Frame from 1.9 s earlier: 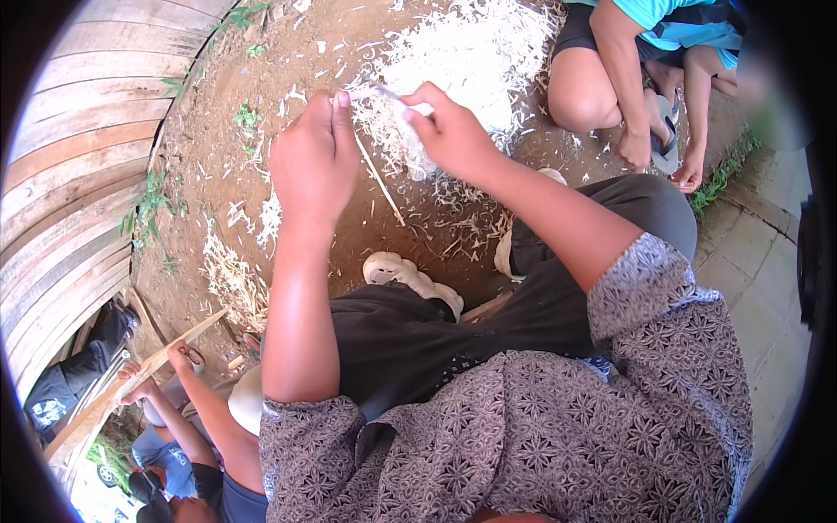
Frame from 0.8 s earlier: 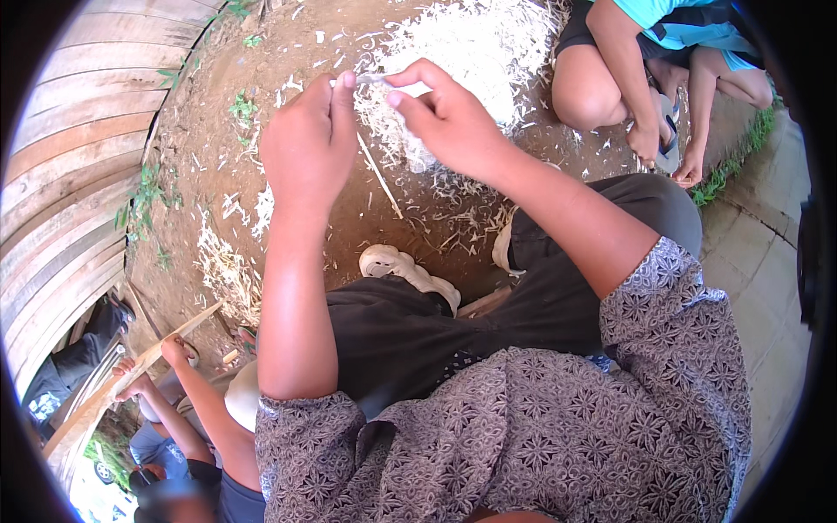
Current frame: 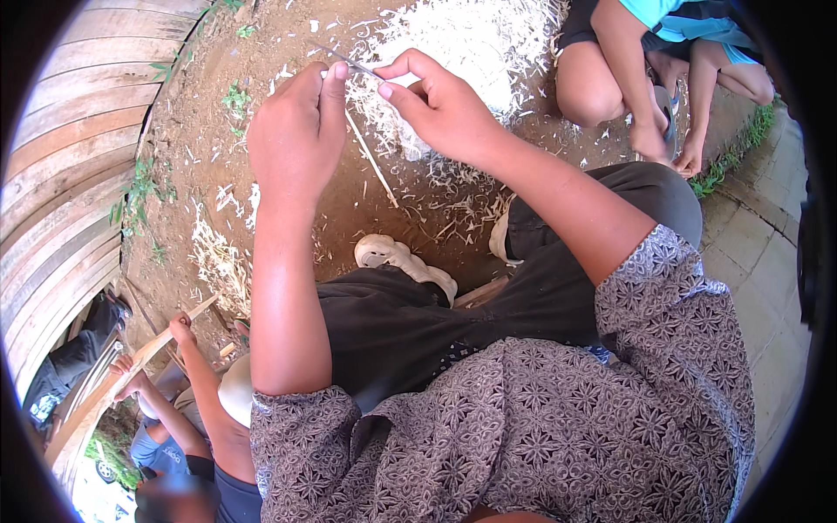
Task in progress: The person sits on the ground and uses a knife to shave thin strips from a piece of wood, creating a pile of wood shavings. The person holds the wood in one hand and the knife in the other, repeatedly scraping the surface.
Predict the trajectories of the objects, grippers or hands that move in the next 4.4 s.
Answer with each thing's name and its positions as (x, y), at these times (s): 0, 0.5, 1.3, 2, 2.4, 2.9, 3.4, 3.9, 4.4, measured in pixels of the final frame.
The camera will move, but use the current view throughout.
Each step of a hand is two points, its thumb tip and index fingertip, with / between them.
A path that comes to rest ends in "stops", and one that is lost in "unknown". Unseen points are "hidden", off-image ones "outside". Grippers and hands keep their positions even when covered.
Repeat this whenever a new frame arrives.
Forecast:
small metal knife: (358, 67) (408, 65) (401, 82) (407, 78) (405, 74) (351, 57) (421, 74) (360, 67) (377, 54)
short pale wooden strip: (358, 73) (369, 67) (365, 58) (347, 55) (345, 40) (355, 59) (364, 49) (353, 66) (355, 50)
left hand: (343, 67)/(325, 100) (340, 65)/(320, 110) (340, 53)/(340, 48) (324, 50)/(306, 57) (317, 55)/(309, 50) (326, 63)/(317, 61) (324, 62)/(320, 59) (312, 66)/(308, 63) (318, 59)/(311, 58)
right hand: (385, 91)/(382, 83) (413, 81)/(413, 76) (414, 99)/(413, 92) (419, 98)/(420, 92) (418, 97)/(419, 90) (376, 84)/(372, 76) (436, 91)/(439, 88) (381, 89)/(382, 82) (384, 74)/(383, 65)

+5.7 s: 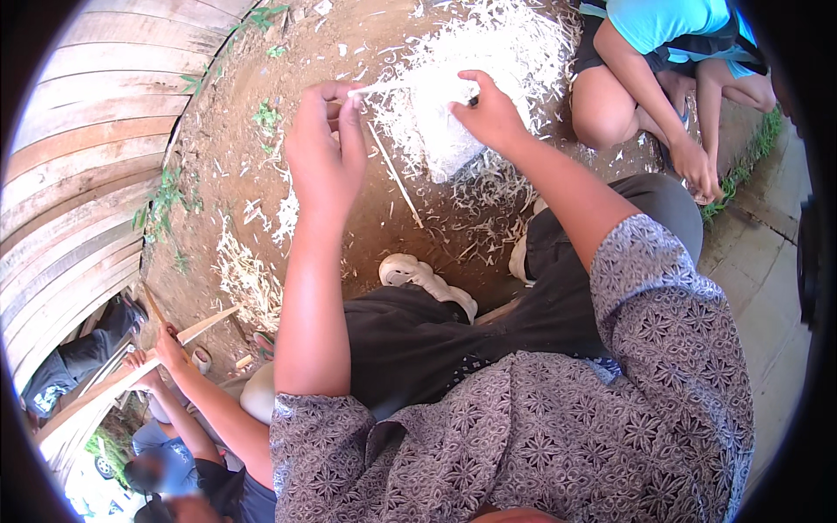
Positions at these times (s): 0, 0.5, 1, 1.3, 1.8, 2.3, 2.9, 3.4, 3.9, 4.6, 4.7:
small metal knife: (447, 102) (424, 95) (419, 84) (369, 84) (439, 88) (386, 94) (381, 92) (396, 88) (468, 106) (433, 78) (441, 69)
short pale wooden strip: (387, 86) (386, 82) (393, 81) (381, 89) (382, 78) (382, 89) (379, 89) (380, 83) (370, 88) (387, 86) (395, 91)
left hand: (355, 102)/(350, 92) (351, 92)/(346, 89) (352, 90)/(347, 86) (352, 98)/(346, 94) (342, 83)/(337, 86) (349, 92)/(340, 93) (351, 90)/(342, 96) (354, 89)/(344, 88) (329, 92)/(322, 96) (356, 101)/(349, 101) (364, 109)/(357, 106)
right hand: (452, 100)/(462, 81) (440, 114)/(439, 106) (432, 102)/(428, 91) (395, 113)/(388, 103) (447, 107)/(445, 97) (408, 120)/(405, 111) (401, 116)/(398, 103) (415, 113)/(414, 104) (471, 118)/(474, 112) (425, 101)/(430, 98) (424, 90)/(429, 84)

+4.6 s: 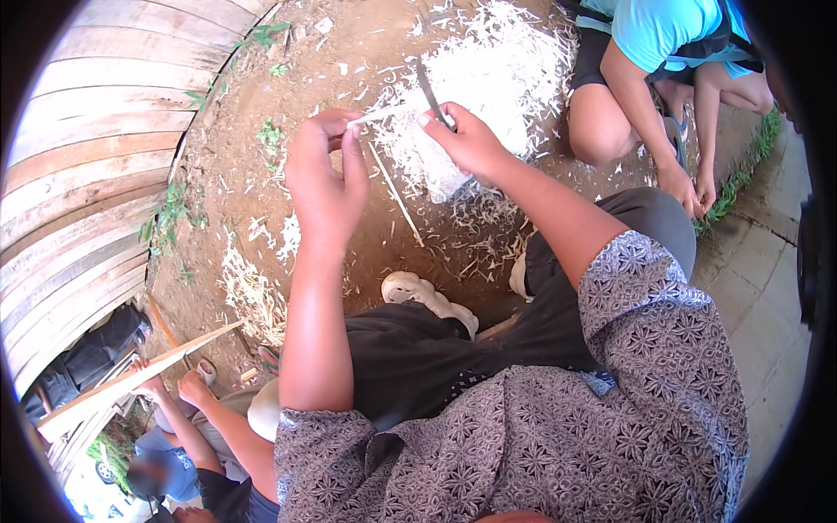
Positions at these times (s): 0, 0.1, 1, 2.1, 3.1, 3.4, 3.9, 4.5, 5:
small metal knife: (432, 99) (439, 90) (409, 112) (401, 108) (410, 117) (420, 105) (453, 114) (460, 113) (467, 125)
short pale wooden strip: (385, 112) (394, 115) (371, 106) (395, 104) (388, 109) (401, 105) (385, 106) stops
left hand: (354, 127)/(348, 128) (363, 135)/(356, 133) (338, 118)/(334, 119) (372, 108)/(362, 103) (357, 116)/(352, 114) (369, 109)/(364, 103) (347, 110)/(343, 107) stops
right hand: (423, 123)/(429, 119) (422, 112)/(428, 105) (402, 129)/(412, 109) (419, 127)/(415, 119) (424, 133)/(423, 128) (437, 124)/(438, 117) (461, 130)/(465, 125) (457, 126)/(463, 118) (467, 128)/(469, 122)

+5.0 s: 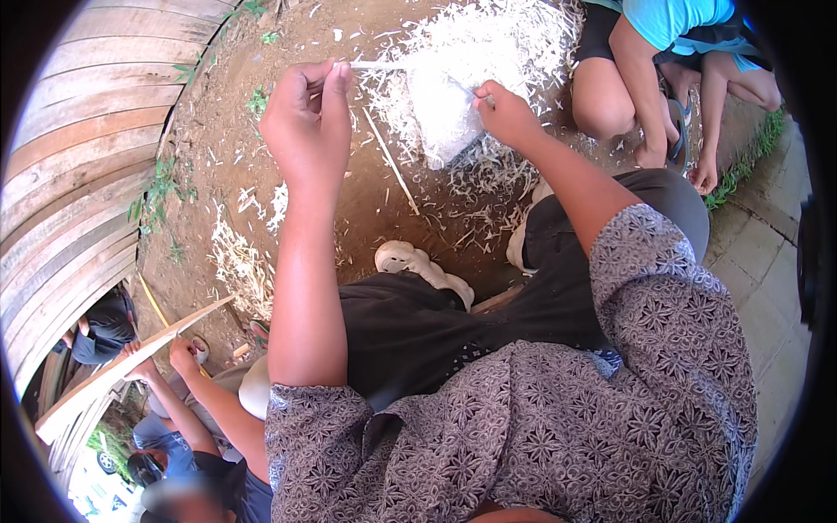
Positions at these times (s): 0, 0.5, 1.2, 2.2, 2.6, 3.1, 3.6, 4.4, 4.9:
small metal knife: (467, 90) (433, 80) (466, 83) (435, 52) (439, 54) (383, 55) (459, 92) (461, 71) (365, 77)
short pale wooden strip: (382, 65) (377, 64) (388, 61) (410, 76) (394, 71) (372, 65) (383, 62) (363, 70) (361, 75)
left hand: (343, 69)/(334, 69) (334, 70)/(325, 72) (344, 66)/(337, 67) (391, 91)/(384, 88) (367, 92)/(360, 90) (342, 68)/(335, 73) (346, 62)/(338, 70) (320, 75)/(311, 87) (335, 73)/(323, 92)
right hand: (467, 93)/(469, 88) (443, 94)/(446, 87) (466, 92)/(471, 86) (425, 69)/(428, 65) (443, 80)/(453, 70) (400, 84)/(396, 66) (466, 103)/(466, 94) (460, 83)/(465, 74) (387, 96)/(383, 81)

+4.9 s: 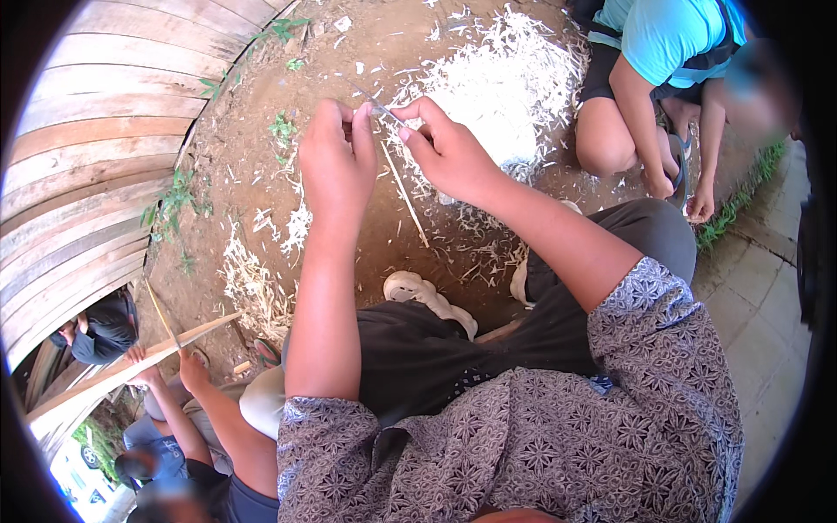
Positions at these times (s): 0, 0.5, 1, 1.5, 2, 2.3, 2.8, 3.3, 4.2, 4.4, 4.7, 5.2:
small metal knife: (388, 114) (426, 127) (440, 118) (405, 111) (412, 108) (420, 117) (456, 109) (481, 126) (421, 107) (439, 113) (455, 107) (445, 118)
short pale wooden strip: (386, 112) (386, 107) (409, 108) (399, 111) (400, 104) (392, 109) (383, 106) (398, 106) (394, 107) (402, 110) (393, 104) (411, 108)
left hand: (362, 108)/(351, 125) (352, 107)/(339, 123) (380, 109)/(363, 123) (376, 106)/(359, 120) (372, 102)/(360, 112) (362, 107)/(348, 122) (340, 109)/(331, 121) (360, 101)/(346, 114) (359, 104)/(344, 118) (364, 107)/(349, 118) (361, 101)/(347, 113) (373, 109)/(355, 122)
right hand: (407, 133)/(404, 118) (432, 142)/(428, 132) (453, 136)/(453, 129) (423, 130)/(426, 128) (431, 124)/(433, 122) (436, 133)/(439, 131) (457, 121)/(462, 121) (474, 130)/(480, 126) (428, 119)/(433, 116) (445, 125)/(451, 119) (455, 119)/(459, 122) (454, 132)/(459, 135)

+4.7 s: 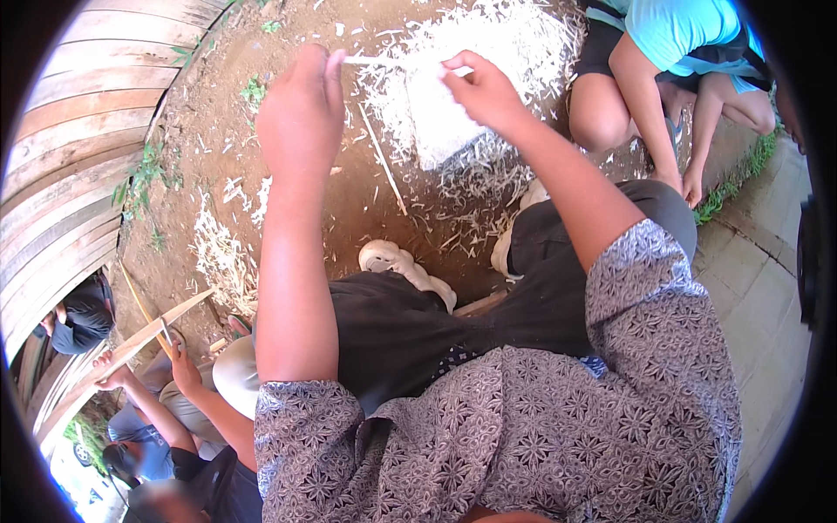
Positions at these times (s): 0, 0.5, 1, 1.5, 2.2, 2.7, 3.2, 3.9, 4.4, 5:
small metal knife: (439, 68) (428, 80) (421, 63) (421, 49) (404, 55) (404, 54) (414, 37) (464, 74) (455, 74) (424, 58)
short pale wooden strip: (373, 60) (393, 65) (429, 48) (406, 41) (402, 56) (400, 52) (393, 46) (370, 53) (401, 44) (400, 57)
left hand: (338, 56)/(321, 70) (351, 64)/(329, 79) (404, 30)/(370, 33) (378, 18)/(345, 28) (387, 48)/(352, 52) (380, 50)/(348, 53) (361, 43)/(335, 45) (344, 42)/(320, 49) (363, 41)/(342, 45) (378, 32)/(354, 45)
right hand: (439, 80)/(443, 85) (437, 94)/(442, 98) (421, 74)/(427, 79) (429, 63)/(427, 68) (414, 73)/(419, 75) (414, 74)/(417, 76) (437, 70)/(437, 69) (460, 81)/(464, 82) (456, 85)/(460, 81) (435, 76)/(439, 75)

